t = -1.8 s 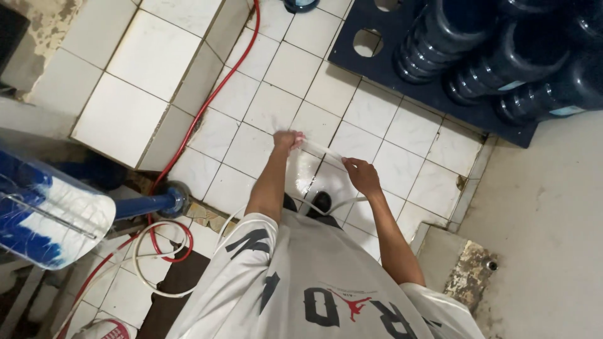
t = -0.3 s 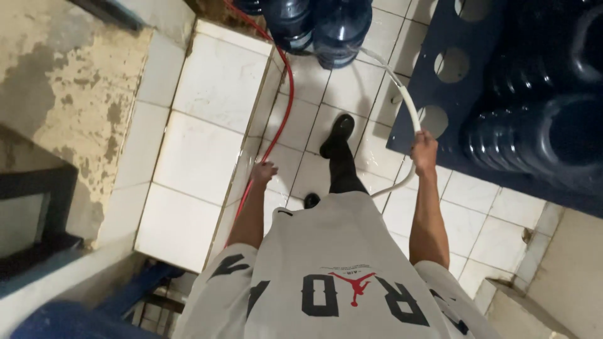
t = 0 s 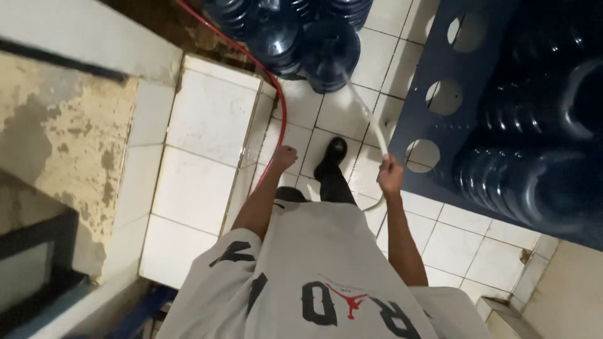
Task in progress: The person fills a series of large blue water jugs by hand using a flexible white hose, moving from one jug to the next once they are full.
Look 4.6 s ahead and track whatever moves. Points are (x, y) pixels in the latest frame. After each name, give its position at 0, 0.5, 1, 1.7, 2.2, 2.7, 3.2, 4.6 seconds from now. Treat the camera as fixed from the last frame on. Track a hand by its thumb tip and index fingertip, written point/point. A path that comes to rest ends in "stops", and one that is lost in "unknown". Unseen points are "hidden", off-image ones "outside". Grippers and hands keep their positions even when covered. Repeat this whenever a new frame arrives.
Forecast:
white flexible hose: (382, 143) (369, 132) (361, 142) (353, 164) (366, 162) (366, 177) (354, 191) (382, 242)
large blue water jug: (330, 54) (328, 71) (329, 102) (332, 99) (337, 85) (355, 65) (355, 80) (299, 110)
left hand: (296, 147)/(296, 150) (340, 56)/(337, 31) (337, 103)/(337, 107) (306, 136)/(299, 133) (293, 124)/(294, 126) (328, 101)/(329, 101) (346, 133)/(341, 127) (279, 134)/(273, 120)
right hand: (387, 156)/(382, 160) (373, 146)/(372, 145) (364, 155)/(364, 155) (354, 177)/(356, 176) (365, 177)/(358, 175) (367, 194)/(361, 190) (356, 209)/(354, 201) (379, 257)/(377, 256)

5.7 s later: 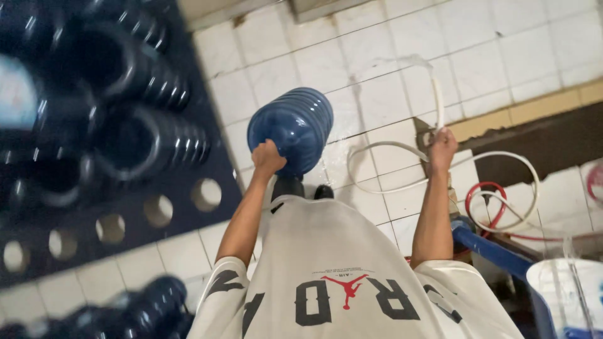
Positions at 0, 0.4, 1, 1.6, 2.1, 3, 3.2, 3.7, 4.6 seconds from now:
white flexible hose: (440, 115) (477, 91) (523, 70) outside outside outside (588, 33) (503, 60) (344, 200)
large blue water jug: (290, 130) (312, 47) outside outside outside outside outside hidden hidden
left hand: (281, 159)/(270, 148) (296, 61)/(292, 51) outside outside outside outside (567, 8)/(564, 18) (484, 44)/(469, 50) (372, 155)/(371, 152)
right hand: (445, 128)/(435, 135) (475, 105)/(462, 107) (516, 81)/(502, 83) outside/(594, 20) outside/(599, 8) outside/(596, 12) (589, 18)/(571, 22) (498, 51)/(485, 56) (351, 196)/(347, 193)

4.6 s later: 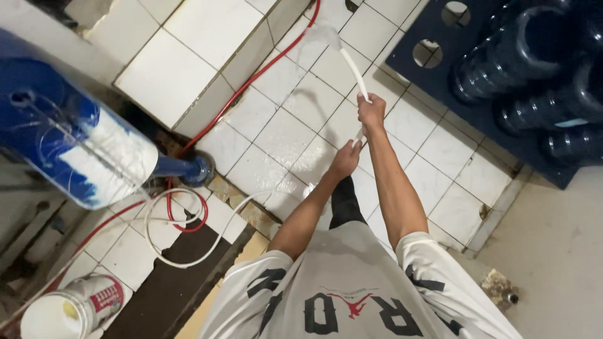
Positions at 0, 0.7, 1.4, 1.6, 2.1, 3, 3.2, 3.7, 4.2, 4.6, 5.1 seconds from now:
white flexible hose: (362, 87) outside outside outside outside outside outside outside outside outside outside
large blue water jug: hidden outside outside outside outside (330, 11) (334, 11) outside outside outside outside
left hand: (361, 141)/(357, 148) (383, 59)/(366, 53) outside outside outside outside outside outside outside outside outside
right hand: (361, 92)/(360, 96) (416, 4)/(407, 19) outside outside outside outside outside outside outside outside outside

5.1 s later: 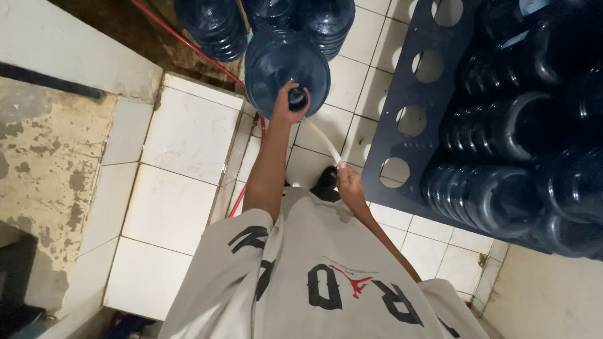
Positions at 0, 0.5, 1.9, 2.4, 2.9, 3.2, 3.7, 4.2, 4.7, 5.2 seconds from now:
white flexible hose: (334, 153) (323, 153) (359, 152) (339, 152) (315, 140) (299, 137) (274, 174) (266, 271) outside outside
large blue water jug: (286, 75) (261, 90) (302, 94) (272, 89) (222, 114) (210, 170) (258, 308) outside outside outside
left hand: (296, 85)/(294, 85) (286, 122)/(274, 126) (279, 134)/(279, 136) (263, 119)/(267, 120) (239, 160)/(238, 160) (238, 214)/(234, 215) (295, 320)/(297, 318) outside outside outside
right hand: (342, 165)/(337, 178) (333, 165)/(330, 181) (364, 164)/(354, 177) (346, 163)/(339, 179) (325, 150)/(324, 167) (310, 142)/(316, 159) (288, 172)/(298, 179) (278, 263)/(283, 265) outside outside

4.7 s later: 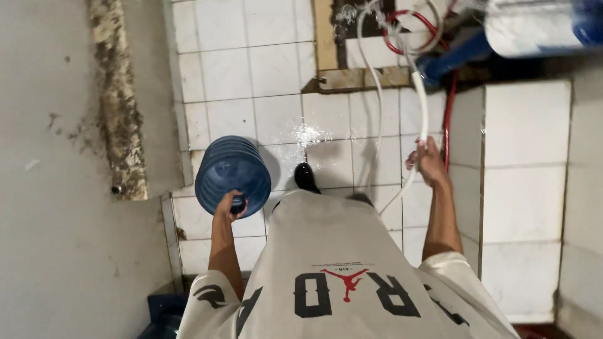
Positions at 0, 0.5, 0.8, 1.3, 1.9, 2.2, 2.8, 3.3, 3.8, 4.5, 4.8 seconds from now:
white flexible hose: (424, 122) (369, 35) outside outside outside outside outside outside (278, 74) (275, 147) (271, 203)
large blue water jug: (233, 177) (207, 122) (200, 51) outside outside outside outside outside outside hidden hidden
left hand: (244, 187)/(245, 192) (213, 134)/(216, 138) (206, 62)/(209, 68) outside outside outside outside outside (332, 58)/(328, 65) (384, 114)/(367, 109) (404, 136)/(382, 129)
right hand: (420, 141)/(416, 143) (370, 50)/(366, 59) (346, 0)/(338, 12) outside outside outside outside outside (260, 68)/(254, 69) (258, 139)/(258, 132) (259, 194)/(261, 184)

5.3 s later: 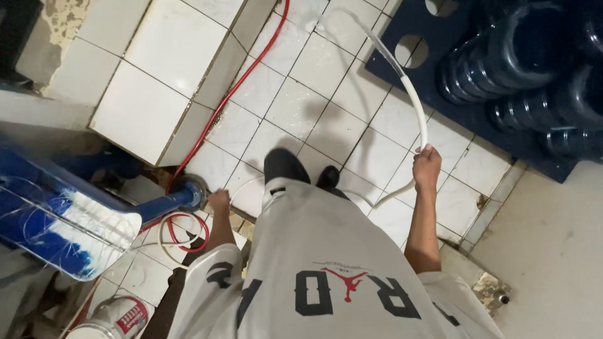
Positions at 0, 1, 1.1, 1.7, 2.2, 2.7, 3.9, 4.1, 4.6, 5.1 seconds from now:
white flexible hose: (423, 130) outside outside outside outside outside outside outside outside (378, 27)
large blue water jug with label: hidden outside outside outside outside outside outside outside outside (278, 50)
left hand: (224, 182)/(229, 188) outside outside outside outside outside outside outside outside (279, 23)/(291, 21)
right hand: (430, 144)/(416, 152) outside outside outside outside outside outside outside (399, 1)/(389, 19) (393, 25)/(393, 43)

